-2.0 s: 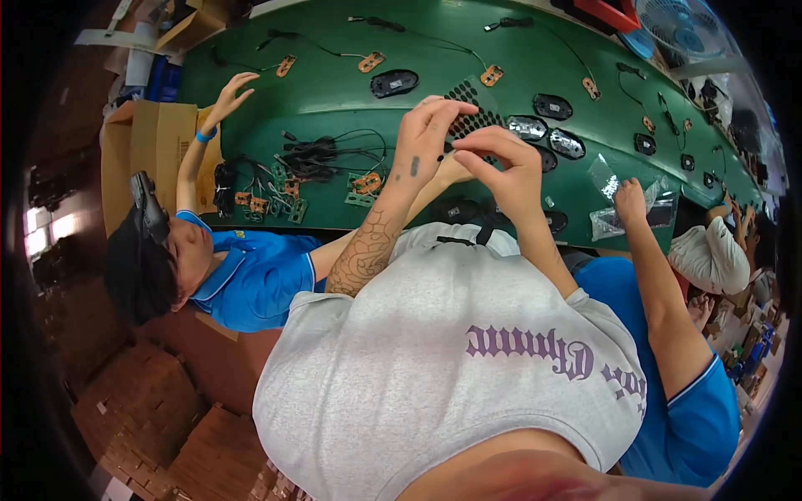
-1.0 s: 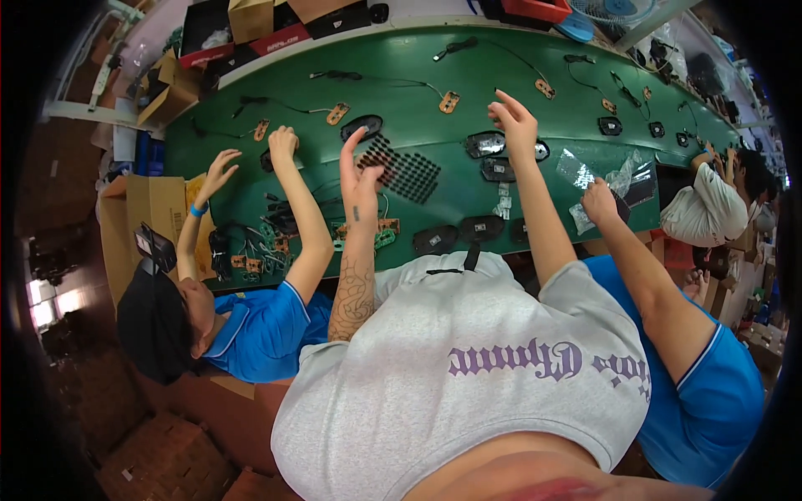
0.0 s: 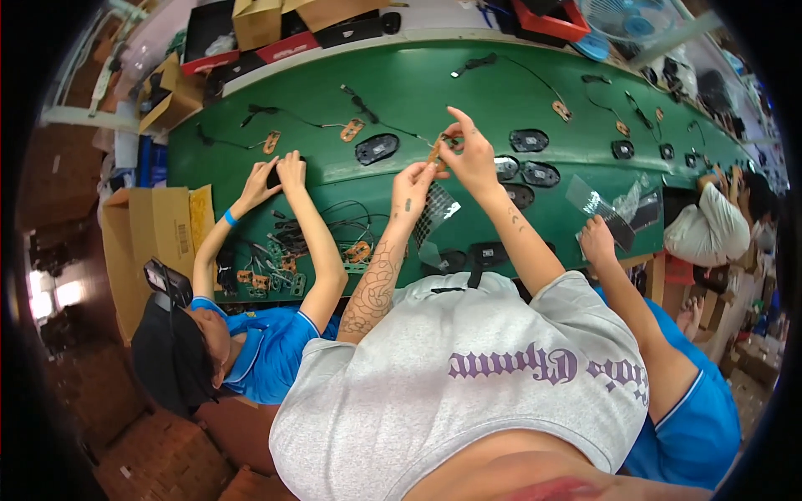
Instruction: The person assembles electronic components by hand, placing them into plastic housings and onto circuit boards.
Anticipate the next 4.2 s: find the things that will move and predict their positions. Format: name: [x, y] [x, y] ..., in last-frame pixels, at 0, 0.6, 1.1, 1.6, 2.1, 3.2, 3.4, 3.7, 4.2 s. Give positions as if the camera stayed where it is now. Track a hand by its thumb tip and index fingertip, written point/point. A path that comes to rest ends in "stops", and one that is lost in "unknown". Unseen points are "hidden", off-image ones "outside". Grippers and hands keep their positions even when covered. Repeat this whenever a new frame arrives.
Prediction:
sheet of black dot stickers: [436, 215] [418, 212] [440, 218] [458, 205] [466, 226] [472, 243] [472, 252] stops
orange circuit board with USB cable: [437, 152] [434, 164] [462, 171] [484, 164] [494, 178] [499, 194] [498, 204] stops
left hand: [432, 168]/[436, 167] [433, 176]/[437, 182] [443, 176]/[444, 182] [470, 165]/[470, 171] [477, 182]/[477, 187] [482, 203]/[483, 199] [481, 212]/[483, 209] stops
right hand: [446, 146]/[453, 110] [497, 170]/[499, 167] [531, 194]/[535, 194] [555, 218]/[559, 217] [537, 208]/[539, 200] [505, 201]/[496, 194] [506, 205]/[498, 197] stops

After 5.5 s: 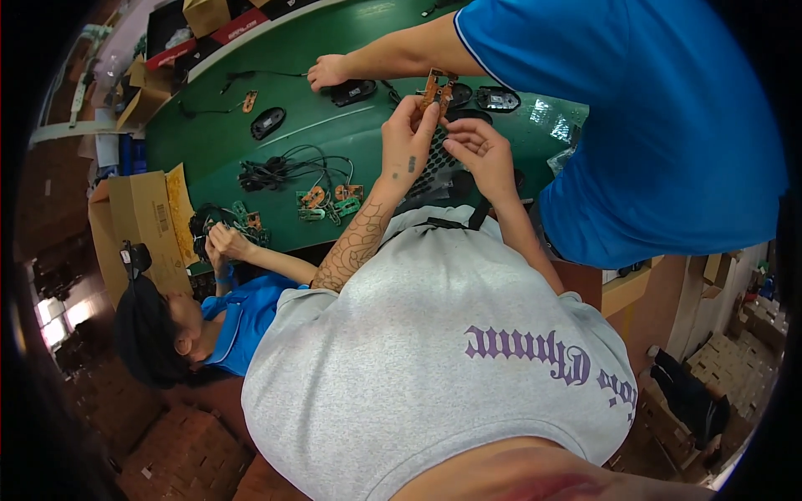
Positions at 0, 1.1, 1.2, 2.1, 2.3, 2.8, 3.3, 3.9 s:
sheet of black dot stickers: [435, 160] [446, 162] [446, 161] [446, 170] [447, 170] [448, 171] [446, 169] [432, 175]
orange circuit board with USB cable: [437, 91] [442, 96] [441, 95] [446, 98] [447, 99] [450, 100] [449, 99] [439, 111]
left hand: [436, 110]/[438, 109] [438, 121]/[435, 119] [437, 120]/[434, 118] [442, 122]/[441, 121] [443, 123]/[442, 121] [443, 123]/[441, 124] [443, 122]/[441, 123] [434, 127]/[431, 130]
right hand: [450, 143]/[449, 125] [449, 148]/[449, 141] [451, 149]/[449, 140] [450, 152]/[450, 141] [450, 155]/[448, 145] [448, 156]/[446, 146] [452, 153]/[450, 140] [441, 158]/[439, 153]

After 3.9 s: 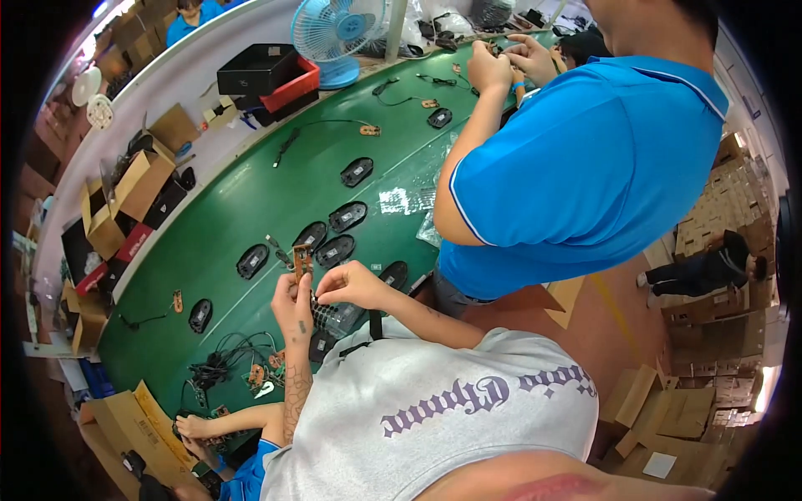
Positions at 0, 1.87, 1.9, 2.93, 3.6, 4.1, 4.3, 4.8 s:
sheet of black dot stickers: [326, 317] [320, 346] [320, 348] [317, 353] [319, 353] [319, 352] [321, 352] [326, 354]
orange circuit board with USB cable: [302, 263] [304, 300] [306, 302] [316, 316] [319, 313] [318, 312] [318, 311] [327, 317]
left hand: [305, 279]/[306, 282] [313, 305]/[312, 312] [313, 308]/[313, 314] [321, 317]/[323, 324] [321, 316]/[322, 323] [321, 314]/[321, 323] [322, 314]/[322, 323] [329, 318]/[329, 327]
right hand: [324, 300]/[320, 297] [337, 295]/[336, 296] [339, 292]/[337, 293] [335, 292]/[333, 296] [339, 292]/[337, 293] [339, 291]/[336, 291] [339, 290]/[335, 290] [350, 299]/[344, 297]

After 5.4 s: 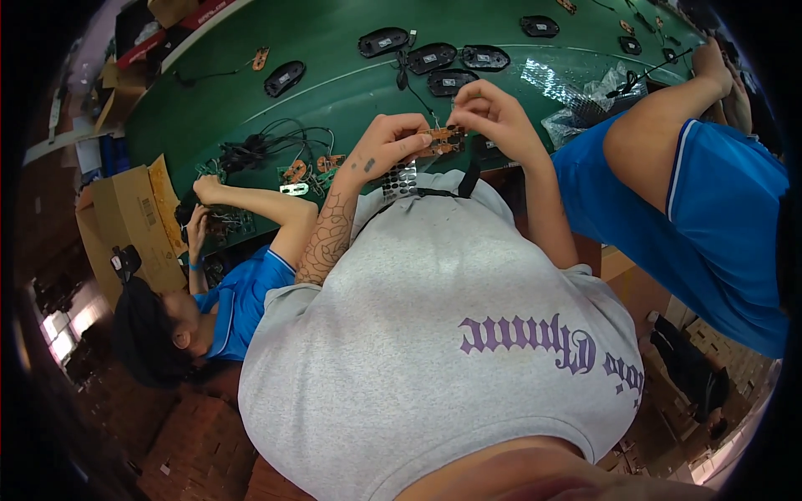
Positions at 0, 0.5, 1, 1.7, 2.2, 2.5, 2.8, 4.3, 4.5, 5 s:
sheet of black dot stickers: [401, 179] [404, 180] [430, 64] [436, 46] [467, 33] [466, 52] [469, 108] [450, 180] [448, 172] [435, 178]
orange circuit board with USB cable: [440, 140] [453, 143] outside [459, 17] outside outside stops
left hand: [427, 142]/[422, 153] [431, 145]/[426, 156] outside [464, 17]/[451, 22] [492, 0]/[486, 6] [484, 20]/[483, 25] [468, 54]/[472, 58] [442, 174]/[452, 175] [436, 161]/[447, 144] [421, 161]/[425, 132]
right hand: [459, 125]/[456, 111] [459, 128]/[455, 132] [497, 118]/[488, 112] [513, 157]/[506, 150] [516, 166]/[509, 161] [514, 163]/[511, 152] [463, 134]/[470, 107] [452, 161]/[446, 150] [448, 151]/[443, 138] [436, 173]/[431, 162]

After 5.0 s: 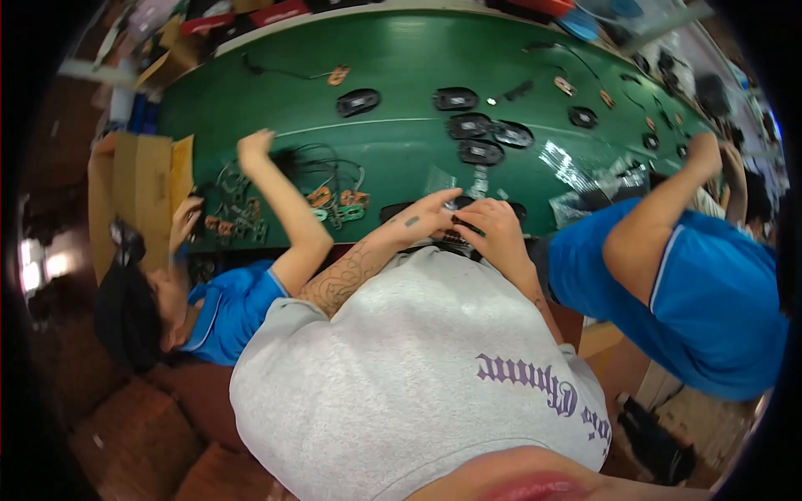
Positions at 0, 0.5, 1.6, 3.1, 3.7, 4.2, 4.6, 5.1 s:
sheet of black dot stickers: [456, 235] [452, 234] [450, 211] [495, 225] [503, 220] [494, 241] [499, 251] [498, 232]
black mouse base shell: [395, 214] [395, 214] hidden [394, 144] stops
black mouse base shell: [454, 208] [454, 208] [454, 208] [454, 208] [420, 177] [412, 179] stops
left hand: [448, 218]/[453, 192] [442, 218]/[453, 188] [445, 201]/[447, 175] [436, 183]/[443, 150] [415, 184]/[414, 160] [472, 117]/[472, 101] [468, 111]/[470, 94] [466, 109]/[471, 93]
right hand: [458, 231]/[456, 220] [457, 220]/[454, 213] [461, 204]/[460, 194] [522, 219]/[518, 214] [527, 214]/[524, 209] [513, 244]/[511, 238] [514, 251]/[511, 245] [522, 235]/[519, 229]

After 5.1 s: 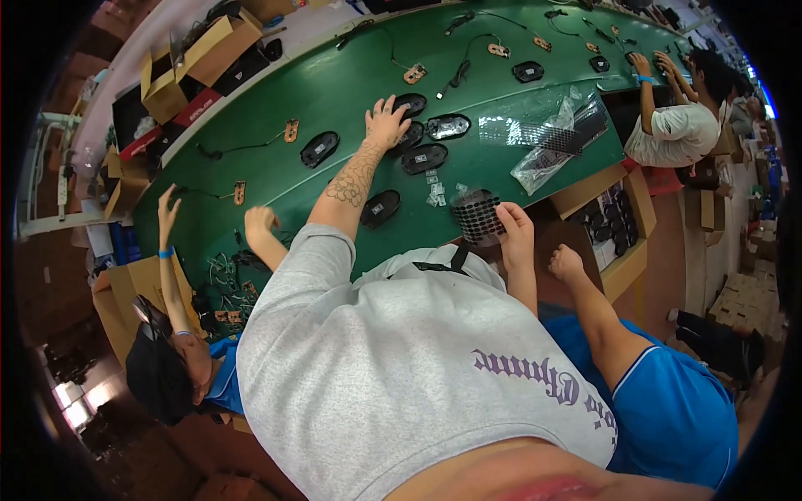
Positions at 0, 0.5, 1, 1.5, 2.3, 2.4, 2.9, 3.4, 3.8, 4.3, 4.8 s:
sheet of black dot stickers: [477, 218] [476, 215] [452, 224] [471, 257] [373, 299] [350, 327] [330, 356] [316, 360] [367, 334] [433, 331] [424, 336]
pink plastic stool: hidden hidden hidden [578, 350] [536, 401] [521, 416] [497, 411] [489, 378] [468, 352] [454, 344] [448, 340]
left hand: [407, 122]/[405, 106] [475, 209]/[474, 216] [447, 214]/[444, 224] [463, 251]/[456, 259] [367, 296]/[368, 296] [344, 322]/[343, 323] [323, 348]/[324, 347] [306, 355]/[309, 354] [362, 323]/[367, 321] [453, 322]/[450, 322] [450, 322]/[452, 321]
right hand: [501, 211]/[496, 207] [488, 204]/[484, 202] [461, 213]/[458, 204] [471, 255]/[468, 250] [529, 400]/[538, 390] [515, 422]/[525, 410] [486, 431]/[496, 413] [468, 378]/[471, 375] [523, 347]/[505, 362] [497, 269]/[498, 270] [486, 296]/[491, 294]

